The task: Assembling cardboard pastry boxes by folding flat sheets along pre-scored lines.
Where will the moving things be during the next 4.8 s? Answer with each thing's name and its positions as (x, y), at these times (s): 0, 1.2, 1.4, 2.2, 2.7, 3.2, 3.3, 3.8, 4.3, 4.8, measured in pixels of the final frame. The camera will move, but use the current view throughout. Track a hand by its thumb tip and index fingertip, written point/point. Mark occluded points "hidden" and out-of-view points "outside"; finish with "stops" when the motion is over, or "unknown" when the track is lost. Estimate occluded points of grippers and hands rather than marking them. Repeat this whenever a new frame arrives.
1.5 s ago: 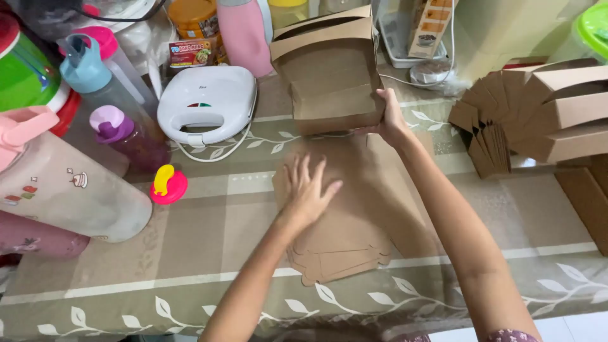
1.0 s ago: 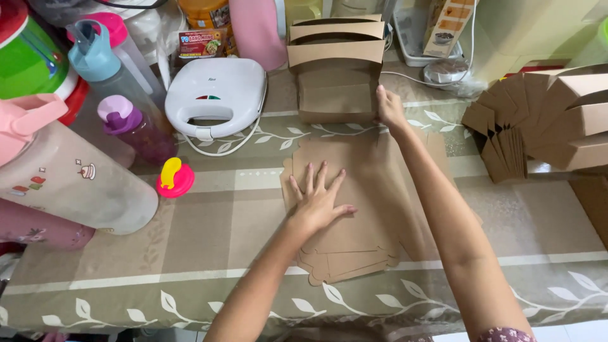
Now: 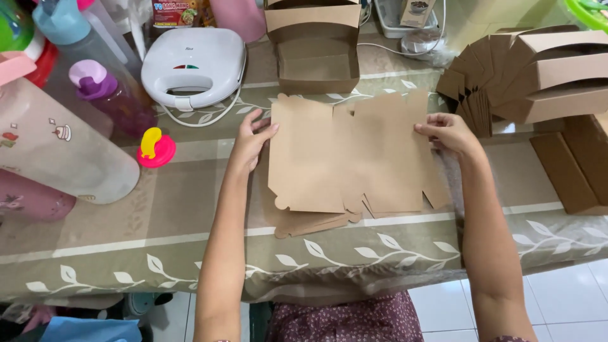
pre-scored brown cardboard box sheet: (350, 154) (353, 163) (354, 161) (354, 159) (361, 163) (363, 153) (363, 152) (352, 154) (350, 156) (359, 149)
left hand: (281, 125)/(260, 111) (341, 223)/(343, 204) (329, 203)/(332, 190) (315, 212)/(317, 213) (298, 206)/(310, 170) (322, 145)/(293, 129) (319, 145)/(288, 124) (339, 182)/(351, 180) (299, 190)/(317, 183) (307, 190)/(276, 133)
right hand: (416, 129)/(421, 125) (347, 209)/(348, 209) (343, 209)/(349, 191) (404, 211)/(413, 184) (441, 188)/(444, 179) (409, 136)/(422, 126) (401, 130)/(422, 119) (349, 168)/(351, 137) (380, 161)/(390, 132) (420, 162)/(434, 149)

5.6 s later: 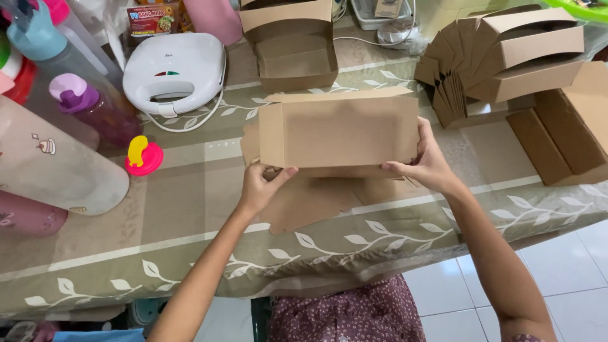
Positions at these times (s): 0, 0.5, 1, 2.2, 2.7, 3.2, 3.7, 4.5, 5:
pre-scored brown cardboard box sheet: (340, 133) (330, 149) (329, 147) (333, 126) (328, 129) (323, 129) (337, 103) (342, 97) (343, 102)
left hand: (291, 172)/(284, 173) (312, 182)/(320, 165) (305, 187)/(307, 191) (300, 164)/(290, 143) (287, 140)/(255, 121) (302, 166)/(315, 140) (309, 153)/(318, 132) (309, 138)/(313, 135) (314, 128)/(320, 130)
right hand: (385, 168)/(402, 114) (363, 168)/(346, 161) (380, 174)/(376, 180) (380, 143)/(391, 111) (367, 126)/(397, 93) (344, 175)/(345, 124) (343, 151)/(332, 116) (341, 118)/(333, 97) (337, 128)/(333, 128)

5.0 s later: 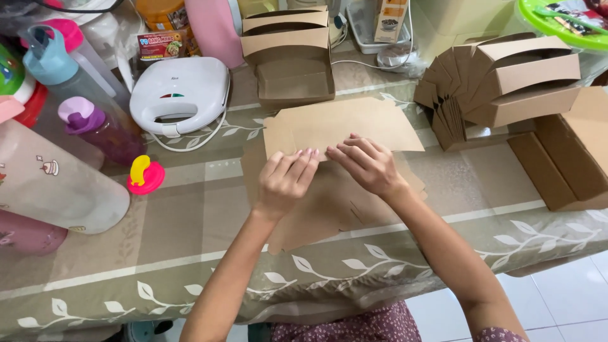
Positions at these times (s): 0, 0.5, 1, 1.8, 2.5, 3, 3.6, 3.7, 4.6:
pre-scored brown cardboard box sheet: (340, 128) (327, 126) (311, 120) (305, 133) (322, 130) (313, 129) (311, 128) (311, 128) (314, 123)
left hand: (311, 153)/(318, 156) (295, 145)/(296, 149) (266, 143)/(230, 151) (251, 150)/(241, 141) (298, 160)/(272, 136) (288, 153)/(262, 131) (283, 152)/(284, 151) stops
right hand: (335, 153)/(331, 153) (348, 145)/(339, 144) (361, 127)/(353, 124) (355, 129)/(345, 131) (375, 119)/(362, 118) (364, 125)/(352, 126) (361, 126)/(351, 127) (362, 126)/(352, 129) (379, 129)/(397, 100)

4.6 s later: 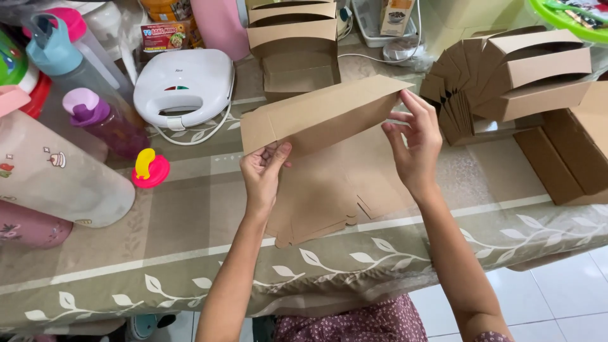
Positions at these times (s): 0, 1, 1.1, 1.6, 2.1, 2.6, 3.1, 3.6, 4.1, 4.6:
pre-scored brown cardboard box sheet: (323, 116) (337, 135) (333, 136) (326, 143) (333, 143) (330, 145) (341, 142) (335, 117) (319, 124) (288, 104)
left hand: (289, 143)/(288, 144) (287, 206)/(301, 159) (251, 178)/(284, 140) (269, 149)/(260, 126) (272, 142)/(287, 157) (269, 141)/(273, 160) (304, 151)/(295, 166) (303, 146)/(285, 126) (276, 141)/(266, 132) (273, 140)/(262, 134)
right hand: (388, 122)/(408, 92) (427, 117)/(401, 115) (405, 133)/(399, 114) (395, 151)/(393, 116) (398, 136)/(405, 111) (393, 138)/(396, 117) (390, 136)/(399, 122) (376, 139)/(378, 124) (374, 155)/(385, 109) (395, 131)/(389, 117)

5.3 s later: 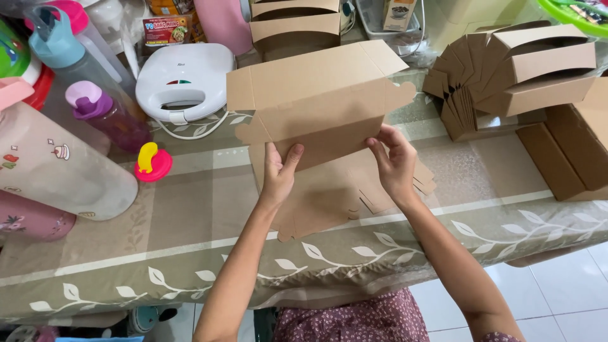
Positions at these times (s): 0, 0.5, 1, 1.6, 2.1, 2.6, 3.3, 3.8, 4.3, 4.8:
pre-scored brown cardboard box sheet: (321, 105) (334, 112) (328, 127) (344, 96) (314, 98) (325, 101) (346, 98) (336, 125) (344, 121) (343, 122)
left hand: (299, 146)/(291, 134) (304, 143)/(299, 149) (292, 137)/(291, 140) (272, 130)/(253, 113) (278, 139)/(285, 140) (298, 144)/(300, 154) (300, 147)/(300, 154) (279, 134)/(244, 109) (303, 142)/(257, 120) (284, 138)/(260, 116)
right hand: (369, 139)/(372, 123) (381, 125)/(383, 118) (366, 137)/(371, 129) (370, 140)/(371, 140) (375, 132)/(406, 105) (379, 132)/(389, 111) (427, 117)/(434, 97) (416, 121)/(413, 102) (406, 127)/(400, 124) (399, 131)/(396, 137)

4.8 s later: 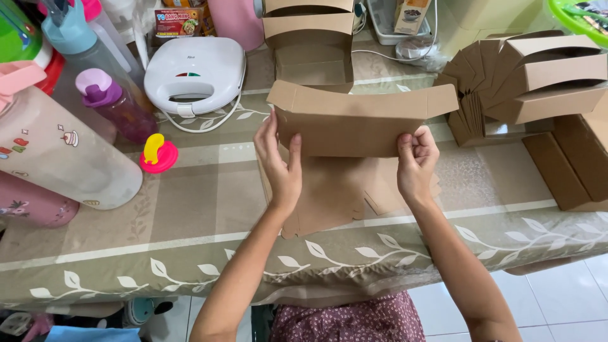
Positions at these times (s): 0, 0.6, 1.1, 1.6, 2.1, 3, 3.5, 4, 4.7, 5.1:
pre-scored brown cardboard box sheet: (353, 122) (358, 130) (348, 125) (351, 126) (352, 129) (351, 130) (353, 143) (339, 167) (317, 135) (306, 138)
left hand: (295, 134)/(271, 111) (324, 145)/(317, 137) (316, 145)/(316, 148) (320, 150)/(323, 153) (320, 146)/(306, 138) (313, 138)/(320, 133) (307, 134)/(313, 146) (330, 146)/(327, 159) (354, 146)/(361, 130) (349, 140)/(348, 133)
right hand: (409, 133)/(405, 139) (412, 129)/(411, 134) (428, 123)/(433, 103) (414, 127)/(436, 105) (424, 125)/(417, 125) (406, 134)/(407, 115) unknown

